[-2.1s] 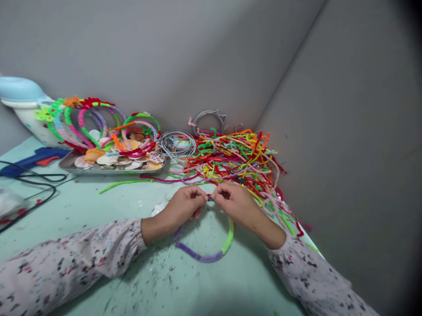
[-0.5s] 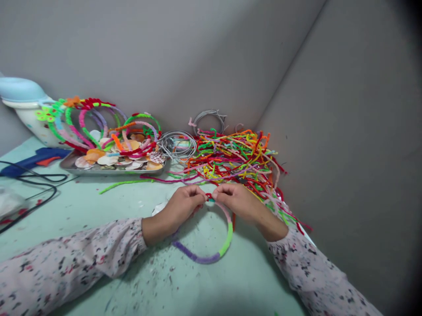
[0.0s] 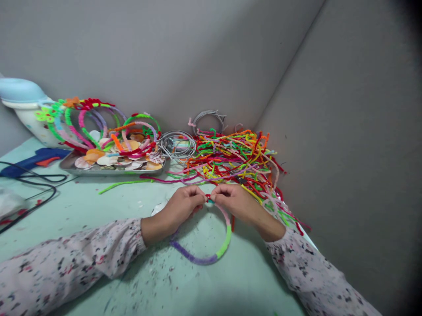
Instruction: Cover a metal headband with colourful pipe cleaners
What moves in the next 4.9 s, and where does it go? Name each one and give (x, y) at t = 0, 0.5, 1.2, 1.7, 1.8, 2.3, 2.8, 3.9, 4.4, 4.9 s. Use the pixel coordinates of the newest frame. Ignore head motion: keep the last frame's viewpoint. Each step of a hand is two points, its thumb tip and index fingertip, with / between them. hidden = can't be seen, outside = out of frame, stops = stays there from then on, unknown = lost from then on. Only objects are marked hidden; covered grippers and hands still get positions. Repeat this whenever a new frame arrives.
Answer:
pipe-cleaner-wrapped headband: (201, 233) (202, 228) (205, 224) (204, 226) (204, 227) (203, 229) (205, 216) (201, 232) stops
left hand: (205, 198)/(205, 201) (202, 195)/(202, 199) (206, 193)/(203, 197) (204, 195)/(204, 197) (204, 197)/(205, 199) (205, 198)/(205, 200) (199, 180)/(201, 190) (198, 177)/(201, 185) (194, 172)/(198, 178) (194, 174)/(198, 177)
right hand: (215, 197)/(214, 202) (211, 197)/(208, 197) (213, 195)/(209, 193) (211, 193)/(207, 194) (211, 191)/(208, 195) (211, 190)/(209, 196) (212, 189)/(210, 191) (210, 196)/(202, 196) unknown

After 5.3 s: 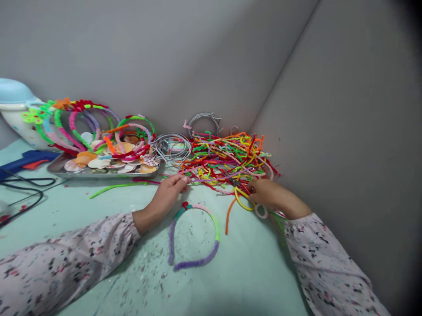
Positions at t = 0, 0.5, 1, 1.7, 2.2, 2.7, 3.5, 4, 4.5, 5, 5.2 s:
orange pipe cleaner: (229, 212) (229, 207) (233, 213) (241, 224) (237, 224) (237, 224) (237, 224) (237, 224) (241, 218) (235, 219) (235, 214)
left hand: (190, 178)/(192, 182) (191, 180)/(192, 184) (191, 180)/(191, 184) (182, 176)/(181, 172) (173, 169)/(172, 162) (193, 194)/(197, 194) (191, 191)/(195, 190) (190, 188)/(192, 185) stops
right hand: (253, 196)/(251, 196) (260, 187)/(257, 183) (246, 197)/(242, 199) (242, 191)/(240, 193) unknown

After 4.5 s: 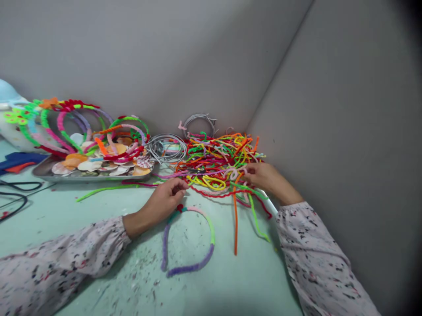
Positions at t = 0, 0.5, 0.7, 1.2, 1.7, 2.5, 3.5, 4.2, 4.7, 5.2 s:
orange pipe cleaner: (236, 220) (231, 221) (231, 217) (227, 224) (227, 224) (227, 224) (227, 224) (227, 224) (240, 229) (248, 233)
left hand: (185, 192)/(188, 189) (185, 192)/(188, 189) (185, 191)/(188, 189) (185, 192)/(188, 189) (185, 192)/(188, 190) (184, 184)/(184, 183) (194, 191)/(193, 194) (185, 178)/(186, 182) stops
right hand: (246, 176)/(244, 178) (248, 168)/(246, 170) (255, 170)/(254, 171) (256, 185)/(254, 187) (255, 183)/(255, 182) (262, 178)/(264, 180) (221, 194)/(215, 195) (251, 175)/(250, 175) unknown

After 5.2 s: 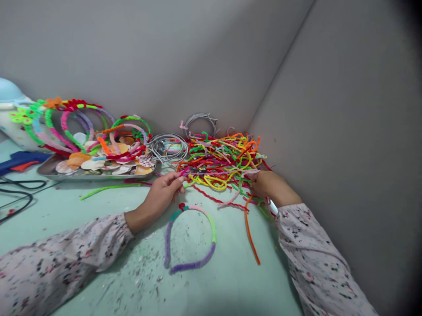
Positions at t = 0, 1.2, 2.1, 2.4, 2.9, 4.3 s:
small green pipe cleaner piece: hidden hidden (248, 164) (261, 156) (194, 184) (198, 189)
orange pipe cleaner: (249, 231) (236, 157) (247, 220) (243, 237) stops
left hand: (187, 177)/(186, 183) (189, 185)/(191, 180) (184, 181)/(184, 171) (183, 176)/(184, 170) (199, 191)/(196, 193) (196, 187)/(192, 193)
right hand: (257, 187)/(250, 183) (255, 164)/(254, 164) (250, 160)/(249, 160) (262, 151)/(259, 150) (199, 182)/(199, 179) (201, 193)/(204, 199)

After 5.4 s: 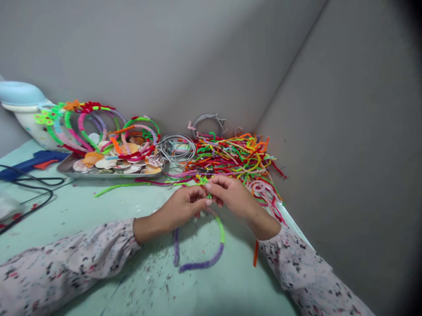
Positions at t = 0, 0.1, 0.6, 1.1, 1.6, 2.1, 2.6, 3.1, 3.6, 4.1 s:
left hand: (213, 202)/(211, 206) (213, 201)/(211, 207) (208, 199)/(206, 205) (208, 196)/(207, 200) (208, 195)/(206, 182) (206, 197)/(207, 186) (208, 194)/(206, 188) (202, 195)/(196, 191) (192, 210)/(190, 207) (205, 206)/(203, 200)
right hand: (206, 185)/(209, 192) (206, 186)/(208, 191) (207, 189)/(208, 192) (208, 192)/(208, 195) (209, 195)/(207, 197) (209, 189)/(208, 190) (208, 191)/(207, 193) (211, 195)/(209, 196) (210, 197)/(207, 197) (215, 197)/(209, 196)

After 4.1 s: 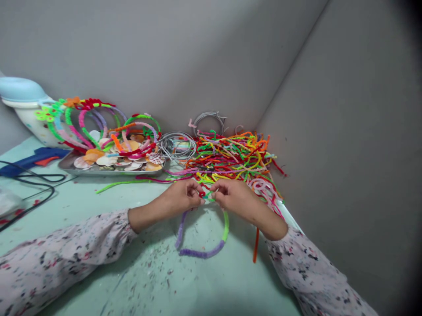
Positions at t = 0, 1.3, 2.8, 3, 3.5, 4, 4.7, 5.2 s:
pipe-cleaner-wrapped headband: (202, 226) (196, 223) (195, 219) stops
small green pipe cleaner piece: (210, 194) (206, 192) stops
left hand: (205, 202)/(203, 196) (203, 198)/(204, 196) (202, 194)/(201, 194) (203, 194)/(201, 194) (200, 195)/(201, 196) stops
right hand: (215, 194)/(210, 193) (211, 197)/(201, 187) (205, 193)/(199, 187) (204, 193)/(198, 186) (204, 193)/(198, 187) (205, 194)/(198, 186) (205, 194)/(199, 188) (203, 195)/(200, 189)

